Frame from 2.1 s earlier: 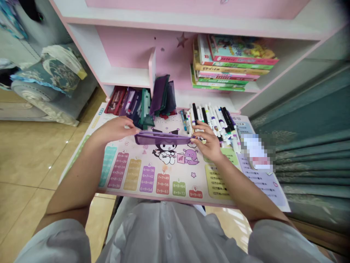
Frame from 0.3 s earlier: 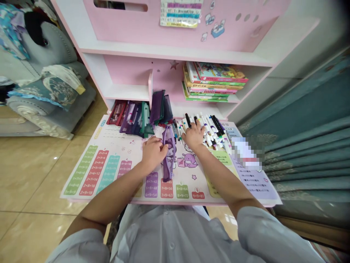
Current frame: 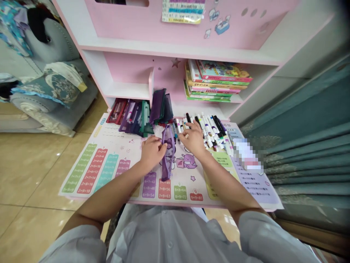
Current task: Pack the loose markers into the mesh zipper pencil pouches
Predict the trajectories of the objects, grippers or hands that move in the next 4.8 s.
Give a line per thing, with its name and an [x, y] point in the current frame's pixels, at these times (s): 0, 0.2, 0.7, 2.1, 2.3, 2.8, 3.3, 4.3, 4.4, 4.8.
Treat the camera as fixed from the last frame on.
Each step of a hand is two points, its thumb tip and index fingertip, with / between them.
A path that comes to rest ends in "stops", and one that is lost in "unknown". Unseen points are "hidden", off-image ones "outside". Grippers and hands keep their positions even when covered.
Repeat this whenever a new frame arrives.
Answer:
white marker with purple cap: [180, 129] [171, 138] [167, 144] hidden hidden hidden hidden hidden hidden hidden
slim gray and teal pen: hidden hidden hidden [174, 133] [175, 133] [168, 149] [166, 149] hidden hidden hidden
black marker: [189, 120] [189, 120] [189, 120] [189, 120] [189, 120] [189, 120] [189, 120] [189, 120] [186, 125] [176, 137]
right hand: [181, 135]/[181, 139] [172, 145]/[175, 151] [165, 147]/[168, 151] [181, 136]/[182, 134] [181, 136]/[181, 138] [171, 156]/[171, 158] [166, 157]/[168, 155] [185, 130]/[188, 128] [186, 130]/[187, 129] [179, 146]/[181, 151]

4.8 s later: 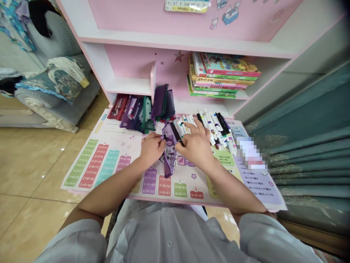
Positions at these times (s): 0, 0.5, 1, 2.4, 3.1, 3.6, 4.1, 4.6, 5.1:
black marker: [176, 133] [169, 140] stops
slim pale blue pen: hidden hidden [175, 131] [167, 140] hidden hidden hidden hidden hidden
slim bright blue pen: hidden hidden hidden hidden hidden hidden [178, 129] [169, 140] [166, 147]
right hand: [180, 143]/[182, 148] [170, 148]/[170, 148] [176, 137]/[176, 140] [168, 148]/[170, 150] [176, 130]/[178, 131] [178, 133]/[179, 132] [179, 135]/[181, 137] [169, 148]/[171, 148] [183, 131]/[183, 133]

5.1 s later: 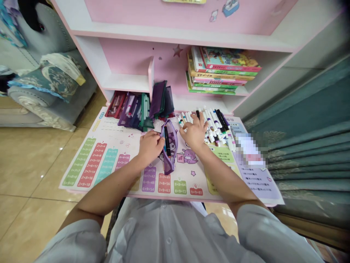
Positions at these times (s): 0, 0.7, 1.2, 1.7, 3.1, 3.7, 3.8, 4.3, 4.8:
white marker with green band: [181, 123] [180, 124] [172, 134] [170, 138] [170, 142] hidden hidden hidden hidden
white marker with dark band: hidden hidden hidden [182, 120] [179, 125] [169, 139] [169, 138] [169, 142] [166, 142]
right hand: [182, 128]/[182, 130] [180, 131]/[182, 131] [172, 142]/[175, 145] [170, 144]/[172, 145] [180, 133]/[183, 137] [170, 145]/[172, 146] [169, 145]/[171, 146] [179, 130]/[181, 132] [173, 132]/[176, 133]

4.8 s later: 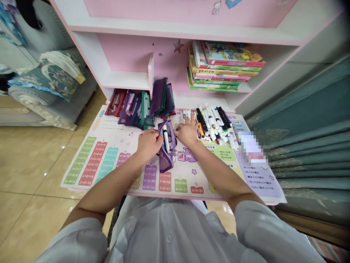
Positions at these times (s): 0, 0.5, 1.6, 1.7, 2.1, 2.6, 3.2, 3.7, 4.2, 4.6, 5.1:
purple mesh zipper pouch: [166, 146] [165, 146] [164, 144] [164, 144] [163, 144] [162, 149] [158, 147] [164, 138] [164, 138] [169, 138] [170, 139]
pale yellow marker: [179, 121] [178, 122] [168, 139] [168, 139] [167, 140] [163, 146] hidden hidden hidden hidden hidden
left hand: [160, 136]/[160, 143] [159, 135]/[159, 143] [158, 134]/[157, 139] [158, 133]/[157, 138] [157, 133]/[156, 137] [161, 139]/[159, 144] [165, 137]/[162, 144] [148, 140]/[149, 136] [152, 138]/[149, 138] stops
right hand: [174, 130]/[177, 131] [179, 129]/[181, 132] [181, 143]/[171, 140] [178, 142]/[171, 140] [180, 144]/[172, 141] [175, 144]/[172, 146] [172, 140]/[171, 146] [179, 141]/[179, 145] [165, 142]/[167, 141] [153, 135]/[156, 139] [153, 134]/[156, 139]

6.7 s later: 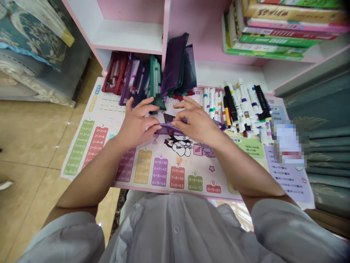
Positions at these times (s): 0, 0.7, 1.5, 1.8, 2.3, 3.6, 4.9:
right hand: [173, 122]/[176, 128] [177, 122]/[181, 128] [182, 121]/[185, 129] [183, 122]/[186, 129] [187, 122]/[191, 129] [196, 123]/[200, 130] [205, 123]/[206, 128]

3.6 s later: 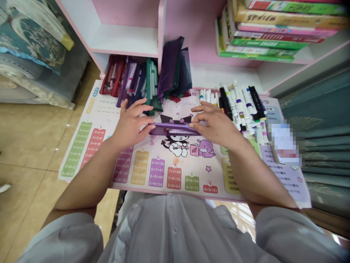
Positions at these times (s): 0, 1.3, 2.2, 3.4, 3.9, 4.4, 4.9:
left hand: [156, 125]/[152, 127] [154, 125]/[150, 126] [153, 124]/[149, 126] [152, 124]/[150, 126] [152, 123]/[149, 125] [150, 122]/[148, 125] [147, 125]/[145, 128]
right hand: [191, 124]/[195, 131] [200, 123]/[202, 129] [206, 123]/[209, 130] [214, 121]/[218, 128] [217, 121]/[222, 128] [221, 120]/[227, 128] [192, 128]/[192, 121]

